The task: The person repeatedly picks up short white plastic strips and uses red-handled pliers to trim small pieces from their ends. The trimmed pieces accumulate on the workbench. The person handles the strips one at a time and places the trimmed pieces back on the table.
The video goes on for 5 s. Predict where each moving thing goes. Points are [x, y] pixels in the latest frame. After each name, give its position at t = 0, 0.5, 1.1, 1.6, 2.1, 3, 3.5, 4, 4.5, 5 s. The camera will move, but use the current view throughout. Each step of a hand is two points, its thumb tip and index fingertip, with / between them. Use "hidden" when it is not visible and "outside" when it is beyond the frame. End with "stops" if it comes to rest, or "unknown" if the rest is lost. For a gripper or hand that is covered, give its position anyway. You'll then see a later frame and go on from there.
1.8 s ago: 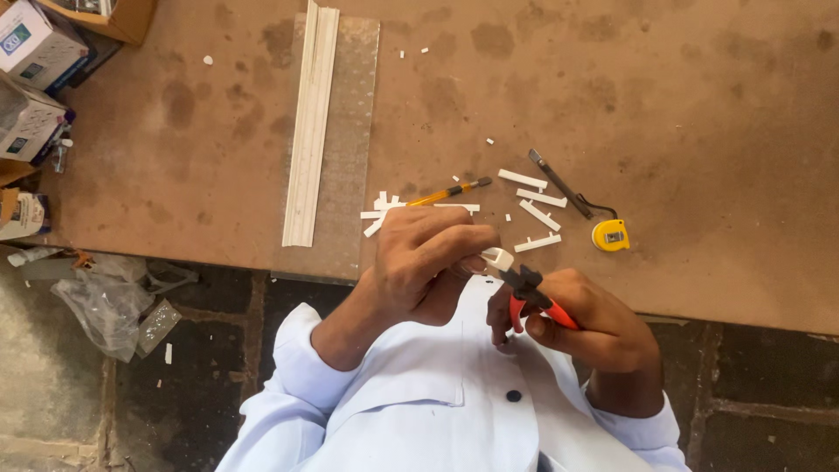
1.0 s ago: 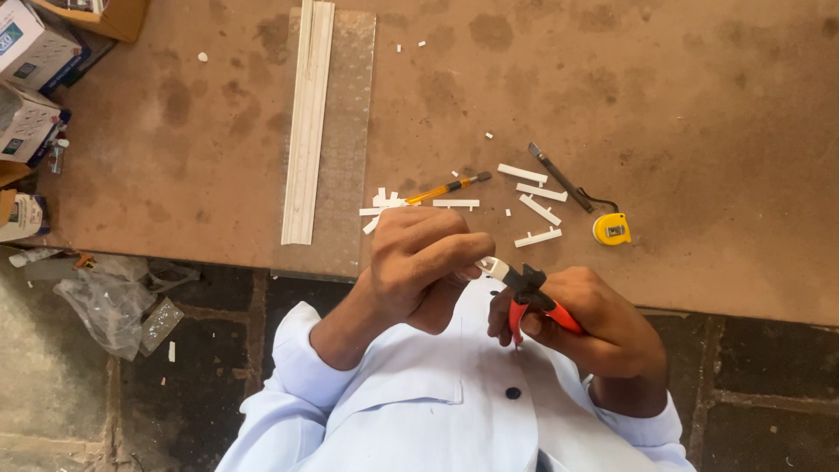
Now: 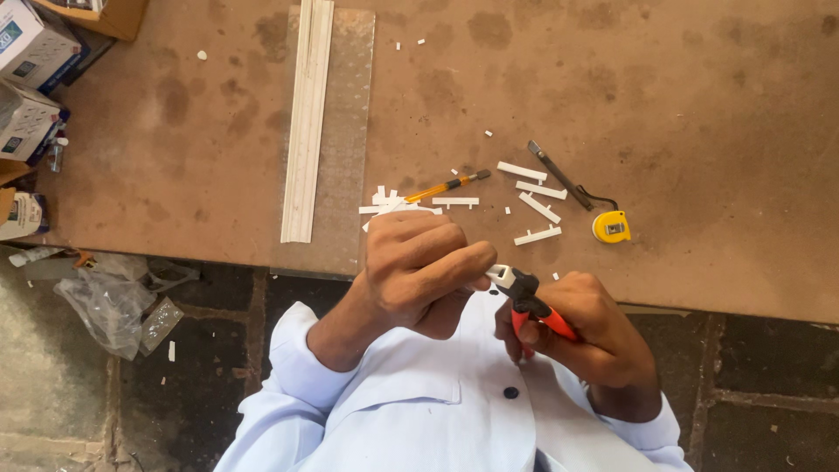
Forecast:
red-handled pliers: [528, 302] [545, 307] [550, 301] [546, 286] [544, 288] [542, 284] [543, 290] [543, 291] [531, 286] [533, 286]
short white plastic strip: [499, 275] [505, 287] [500, 260] [511, 256] [508, 243] [514, 242] [510, 257] [506, 256] [509, 254] [514, 254]
left hand: [488, 269]/[483, 254] [494, 287]/[489, 271] [482, 257]/[481, 244] [503, 251]/[494, 242] [499, 243]/[487, 231] [499, 243]/[491, 245] [501, 261]/[492, 253] [503, 261]/[487, 254] [496, 258]/[479, 258] [499, 259]/[477, 259]
right hand: [519, 329]/[513, 337] [529, 335]/[536, 345] [525, 320]/[516, 309] [523, 297]/[521, 287] [526, 298]/[516, 270] [528, 292]/[524, 280] [525, 298]/[521, 287] [512, 310]/[528, 301] [507, 305]/[492, 279] [520, 325]/[501, 298]

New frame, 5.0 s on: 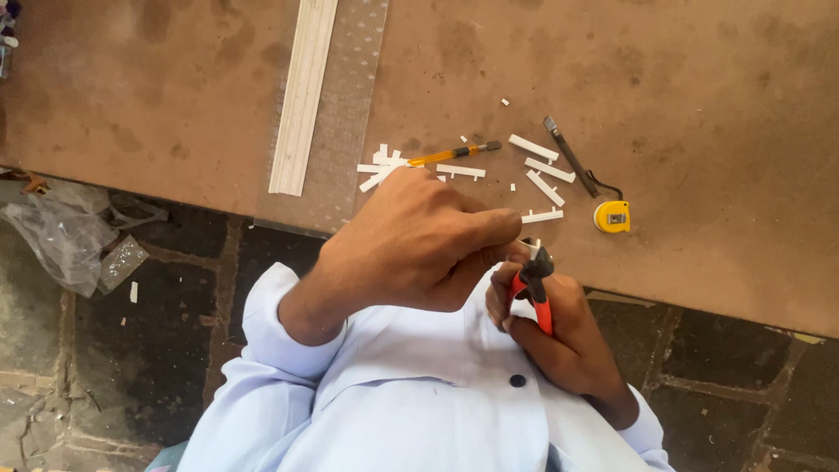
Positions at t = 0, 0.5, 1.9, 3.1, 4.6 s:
red-handled pliers: [534, 282] [541, 285] [690, 266] [574, 195] [521, 249]
short white plastic strip: [528, 245] [536, 253] [479, 146] [546, 206] [511, 197]
left hand: [511, 250]/[486, 246] [516, 256]/[487, 254] [481, 126]/[500, 127] [530, 202]/[532, 195] [502, 168]/[472, 181]
right hand: [513, 323]/[497, 291] [526, 332]/[521, 308] [596, 260]/[617, 243] [544, 208]/[569, 203] [497, 275]/[494, 290]

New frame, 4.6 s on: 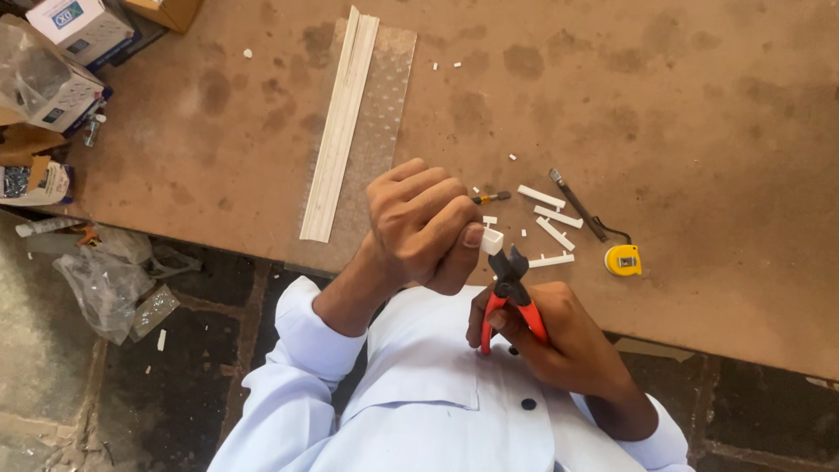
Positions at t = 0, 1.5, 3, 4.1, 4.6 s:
red-handled pliers: [511, 291] [497, 292] [501, 319] stops
short white plastic strip: [489, 240] [487, 256] [483, 289] [484, 287] [491, 279]
left hand: [478, 215]/[456, 227] [474, 230]/[446, 244] [477, 270]/[449, 280] [481, 262]/[456, 273] [484, 259]/[463, 266]
right hand: [490, 315]/[487, 330] [484, 308]/[472, 328] [476, 342]/[486, 350] [456, 345]/[490, 338] [472, 336]/[456, 340]

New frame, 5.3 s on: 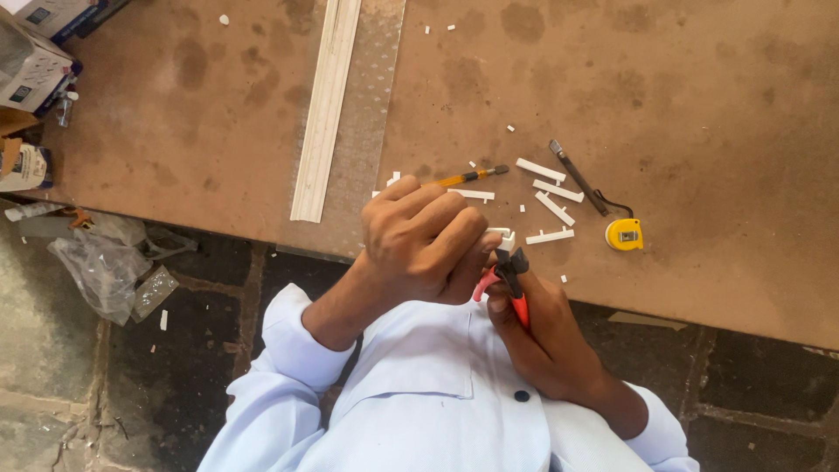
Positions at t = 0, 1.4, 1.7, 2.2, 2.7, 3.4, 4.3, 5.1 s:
red-handled pliers: [509, 278] [518, 306] [523, 301] [507, 293] [520, 294] [515, 287] [522, 273] [519, 284]
short white plastic strip: [501, 239] [497, 278] [500, 276] [492, 262] [506, 262] [497, 249] [501, 233] [511, 264]
left hand: [494, 225]/[461, 238] [494, 275]/[445, 280] [499, 265]/[455, 268] [487, 249]/[446, 251] [501, 251]/[463, 251] [499, 237]/[447, 246] [502, 225]/[459, 244] [506, 253]/[457, 253]
right hand: [493, 292]/[483, 285] [486, 324]/[492, 321] [488, 324]/[505, 314] [484, 326]/[471, 305] [490, 312]/[489, 310] [458, 331]/[481, 297] [488, 298]/[501, 277] [476, 303]/[492, 296]

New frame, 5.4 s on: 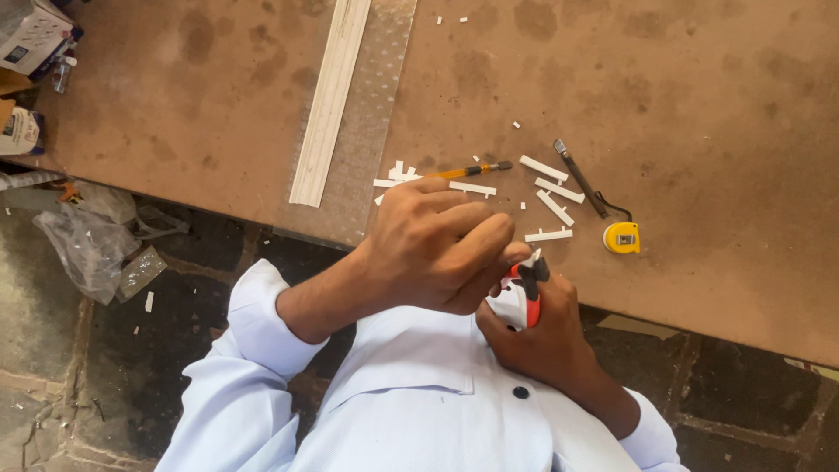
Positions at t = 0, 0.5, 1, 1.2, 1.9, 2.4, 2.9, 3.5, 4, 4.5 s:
red-handled pliers: [527, 285] [527, 272] [533, 277] [531, 274] [600, 245] [695, 282] [692, 332] [707, 339] [708, 394] [735, 349]
short white plastic strip: [528, 258] [521, 233] [530, 237] [527, 236] [483, 191] [402, 171] [400, 186] hidden hidden hidden
short white plastic strip: [548, 236] [548, 236] [548, 236] [548, 236] [548, 236] [548, 236] [548, 236] [548, 236] [569, 238] [562, 218]
left hand: [524, 246]/[477, 251] [513, 218]/[471, 237] [528, 223]/[475, 243] [522, 220]/[481, 243] [478, 176]/[477, 190] [410, 170]/[403, 151] [404, 184]/[385, 149] [447, 210]/[453, 189] [533, 245]/[549, 225] [531, 216]/[534, 208]
right hand: [481, 304]/[498, 284] [488, 292]/[511, 266] [493, 297]/[517, 278] [490, 305]/[506, 287] [507, 291]/[537, 254] [611, 286]/[642, 259] [614, 323]/[648, 308] [632, 322]/[666, 312] [640, 365]/[675, 362] [659, 328]/[697, 322]

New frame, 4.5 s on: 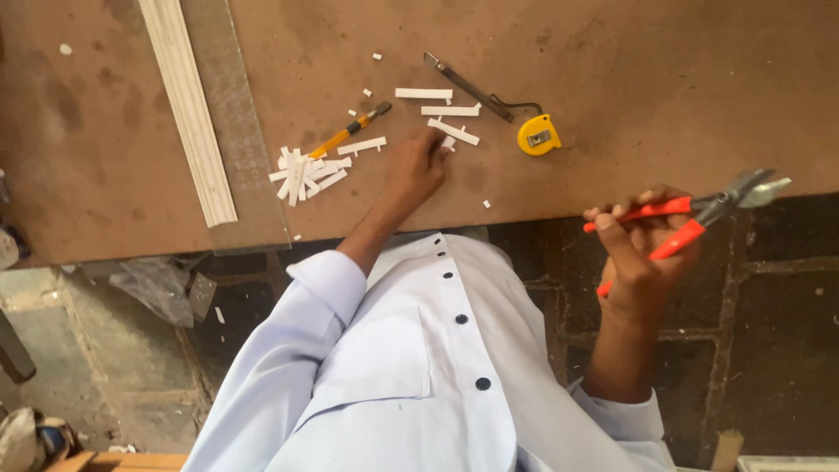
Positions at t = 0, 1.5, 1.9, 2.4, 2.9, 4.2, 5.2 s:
red-handled pliers: [692, 216] [628, 262] [628, 220] [619, 231] [651, 239] [371, 256] [397, 298]
short white plastic strip: [450, 111] hidden hidden [470, 129] [482, 123] [92, 313] [42, 353]
short white plastic strip: [446, 144] [483, 136] stops
left hand: [451, 138]/[451, 127] [482, 125]/[478, 114] [469, 124]/[466, 109] [485, 137]/[482, 115] [498, 131]/[497, 114] [274, 254]/[242, 238] [259, 316]/[213, 289]
right hand: [605, 218]/[644, 198] [559, 258]/[590, 243] [557, 223]/[591, 207] [552, 233]/[582, 218] [575, 244]/[608, 227] [380, 345]/[352, 294] [404, 327]/[373, 311]

